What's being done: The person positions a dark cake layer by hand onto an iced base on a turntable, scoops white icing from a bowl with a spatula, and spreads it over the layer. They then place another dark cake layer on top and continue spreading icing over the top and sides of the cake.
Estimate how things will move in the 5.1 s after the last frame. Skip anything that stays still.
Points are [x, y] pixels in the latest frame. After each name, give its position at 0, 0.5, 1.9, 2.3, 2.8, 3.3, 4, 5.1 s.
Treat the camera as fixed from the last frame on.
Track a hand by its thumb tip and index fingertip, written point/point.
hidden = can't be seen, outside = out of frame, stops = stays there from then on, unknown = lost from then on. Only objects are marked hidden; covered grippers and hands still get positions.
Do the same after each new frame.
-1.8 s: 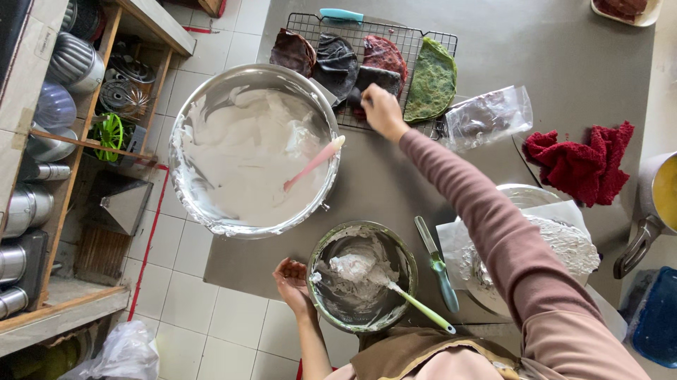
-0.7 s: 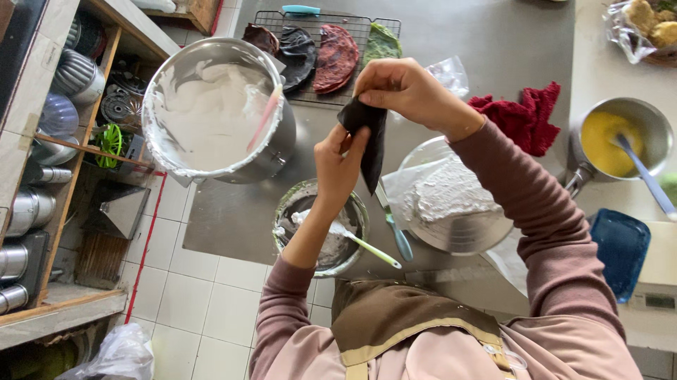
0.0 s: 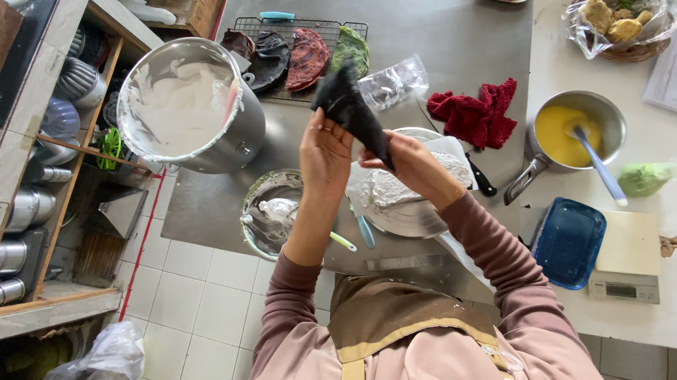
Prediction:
black half-round crepe layer: [352, 111] [426, 172] [408, 227] [405, 224] [408, 223] [452, 181] [523, 159] [442, 167]
dark brown-black crepe layer: hidden hidden hidden hidden hidden [343, 186] [351, 92] [351, 84]
left hand: [318, 115]/[331, 100] [346, 177]/[342, 178] [394, 228]/[393, 212] [415, 234]/[397, 216] [393, 221]/[396, 209] [297, 181]/[306, 172] [351, 53]/[335, 38] [386, 193]/[391, 191]
right hand: [392, 143]/[371, 139] [421, 169]/[429, 150] [412, 214]/[408, 200] [410, 221]/[409, 199] [419, 215]/[415, 196] [528, 191]/[512, 181] [546, 161]/[565, 153] [486, 147]/[497, 130]

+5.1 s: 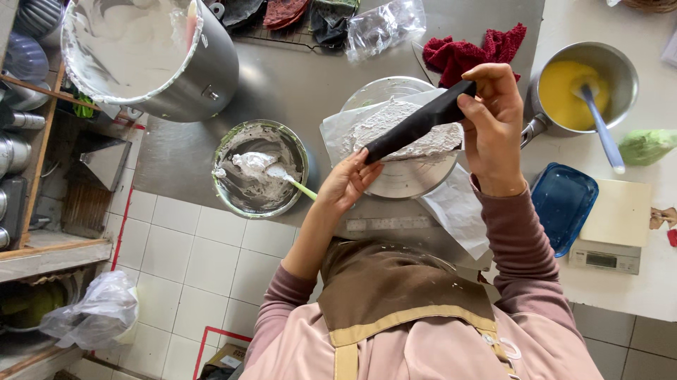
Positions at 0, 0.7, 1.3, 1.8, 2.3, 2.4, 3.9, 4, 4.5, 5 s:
black half-round crepe layer: [418, 123] [399, 110] [401, 109] [398, 120] [398, 128] stops
left hand: [362, 151]/[369, 149] [337, 122]/[335, 119] [347, 117]/[339, 107] [349, 128]/[342, 113] [352, 146]/[340, 133] [351, 147]/[339, 135] [395, 164]/[398, 133] [394, 160]/[394, 129] [401, 166]/[383, 130] [244, 191]/[214, 198]
right hand: [461, 100]/[474, 78] [454, 83]/[457, 76] [453, 94]/[453, 88] [448, 107]/[450, 102] [451, 126]/[455, 119] [453, 128]/[457, 120] [397, 170]/[407, 138] [398, 169]/[408, 137] [407, 151]/[411, 118] [424, 142]/[431, 110]

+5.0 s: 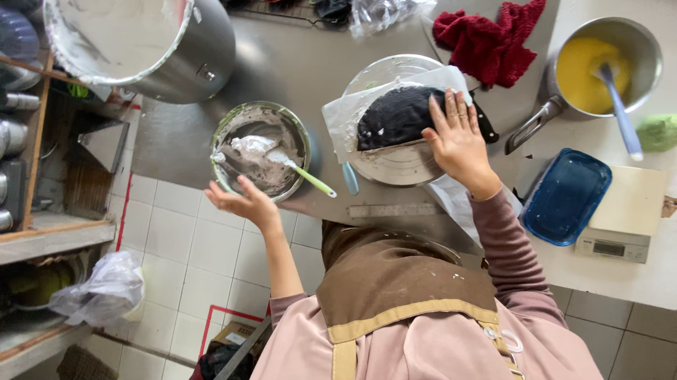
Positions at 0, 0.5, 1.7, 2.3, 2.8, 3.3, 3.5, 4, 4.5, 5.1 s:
green-handled spatula: [293, 167] [293, 167] [281, 208] [317, 175] [413, 143] [441, 140] [406, 153] [399, 168] [416, 153] [452, 138]
small bowl of icing: [261, 151] [259, 156] [223, 174] [261, 166] stops
left hand: [240, 178]/[209, 184] [229, 194]/[233, 185] [225, 206]/[240, 214] [228, 199]/[232, 187] [273, 214]/[271, 215] [325, 170]/[357, 164] [329, 176]/[363, 167] [317, 177]/[350, 164] [316, 174]/[350, 163] [322, 177]/[351, 166]
right hand: [428, 129]/[436, 94] [390, 142]/[396, 117] [316, 210]/[315, 208] [356, 199]/[353, 202] [444, 168]/[446, 168] [459, 167]/[459, 164] [434, 172]/[434, 169] [430, 185]/[432, 185] [439, 176]/[442, 179] [468, 156]/[468, 160]

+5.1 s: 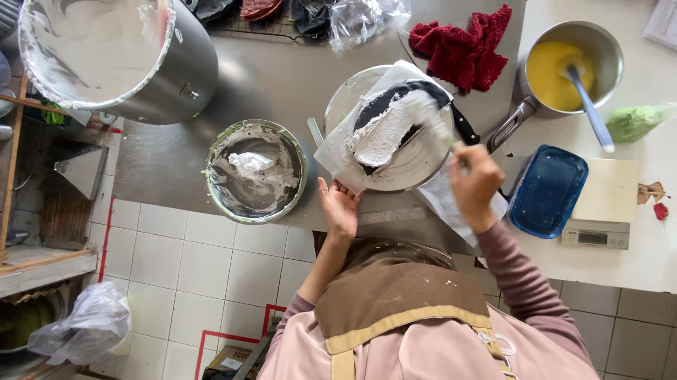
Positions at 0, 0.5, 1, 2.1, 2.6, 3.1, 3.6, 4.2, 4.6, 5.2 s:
green-handled spatula: [444, 132] [446, 136] [407, 153] [403, 170] [406, 168] [420, 142] [416, 142] [430, 139] [398, 148] [397, 135]
right hand: [459, 148]/[460, 152] [457, 149]/[460, 151] [446, 166]/[445, 166] [428, 188]/[431, 188] [435, 183]/[436, 182] [443, 159]/[447, 161] [436, 152]/[440, 157] [448, 146]/[451, 151] [410, 158]/[417, 162] [415, 145]/[421, 145]

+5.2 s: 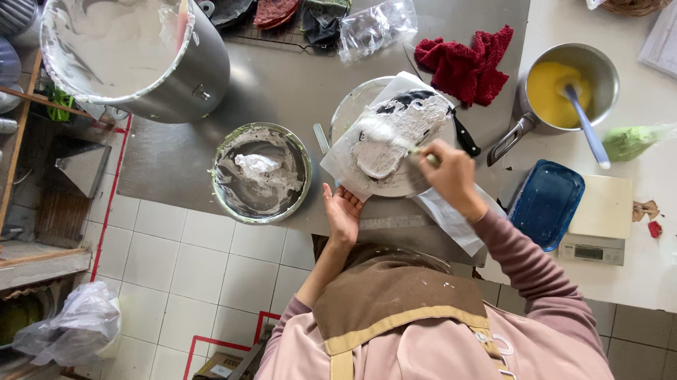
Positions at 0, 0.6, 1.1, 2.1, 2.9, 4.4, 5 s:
green-handled spatula: [402, 144] [421, 140] [397, 141] [420, 122] [404, 136] [416, 165] [405, 159]
left hand: [322, 185]/[351, 176] [323, 186]/[354, 179] [334, 187]/[365, 183] [346, 190]/[377, 192] [348, 189]/[380, 192] [320, 182]/[352, 176] [317, 184]/[347, 174]
right hand: [419, 154]/[425, 155] [430, 142]/[438, 156] [415, 150]/[417, 153] [438, 135]/[442, 140] [422, 150]/[424, 152] [433, 184]/[437, 186] [426, 169]/[431, 177]

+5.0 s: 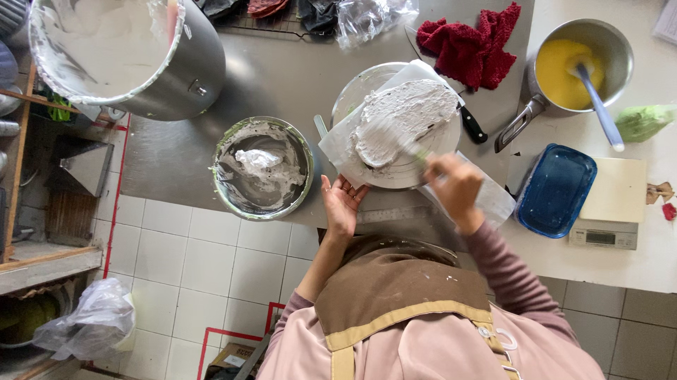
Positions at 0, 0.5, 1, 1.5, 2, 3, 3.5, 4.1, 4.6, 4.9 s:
dark brown-black crepe layer: [317, 17] [317, 17] [317, 17] [317, 17] [317, 17] outside [349, 45] [425, 102] [423, 114] [419, 112]
green-handled spatula: [410, 149] [433, 121] [442, 132] [305, 163] [287, 176] stops
round metal turntable: [396, 126] [397, 125] [399, 126] [410, 133] stops
iced half-round cake on parchment: [404, 120] [405, 120] [405, 122] [413, 131] stops
left hand: [321, 177]/[351, 166] [317, 176]/[349, 165] [312, 175]/[342, 162] [316, 194]/[325, 184] [285, 205]/[292, 195] [229, 101]/[221, 85] [351, 50]/[345, 29] [391, 98]/[400, 90] [391, 131]/[375, 101] [387, 130]/[373, 103]
right hand: [432, 158]/[437, 166] [434, 133]/[440, 142] [457, 149]/[460, 151] [352, 178]/[345, 170] [313, 133]/[307, 121] outside [371, 36]/[356, 33] [461, 96]/[448, 86] [455, 92]/[449, 90] [452, 100]/[454, 96]

